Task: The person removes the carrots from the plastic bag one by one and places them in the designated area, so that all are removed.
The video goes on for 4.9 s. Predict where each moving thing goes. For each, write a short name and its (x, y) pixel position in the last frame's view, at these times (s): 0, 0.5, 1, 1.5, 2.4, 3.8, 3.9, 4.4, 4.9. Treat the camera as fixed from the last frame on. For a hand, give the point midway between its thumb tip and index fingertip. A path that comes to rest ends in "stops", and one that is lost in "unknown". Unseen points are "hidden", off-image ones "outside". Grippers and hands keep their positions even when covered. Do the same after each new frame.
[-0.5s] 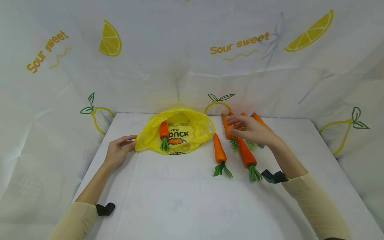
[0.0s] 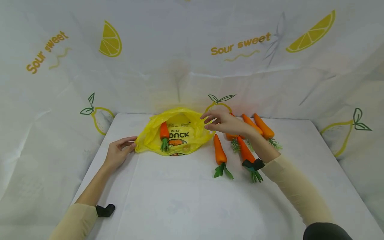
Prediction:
orange carrot with green stalks: (164, 133) (164, 133) (164, 133) (164, 133) (166, 134) (189, 133) (194, 131) (218, 137) (230, 144)
right hand: (207, 124) (190, 126) (174, 130) (165, 133) (166, 137) (193, 138) (198, 137) (223, 143) (235, 151)

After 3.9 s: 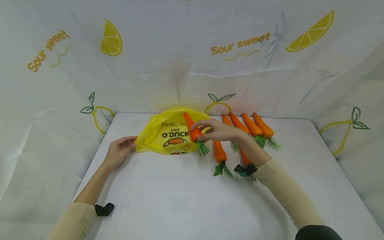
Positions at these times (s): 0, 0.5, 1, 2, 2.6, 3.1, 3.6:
orange carrot with green stalks: (194, 130) (218, 136) (230, 142) (229, 149) stops
right hand: (199, 136) (223, 142) (234, 149) (234, 157) (233, 158) (235, 156) (247, 143)

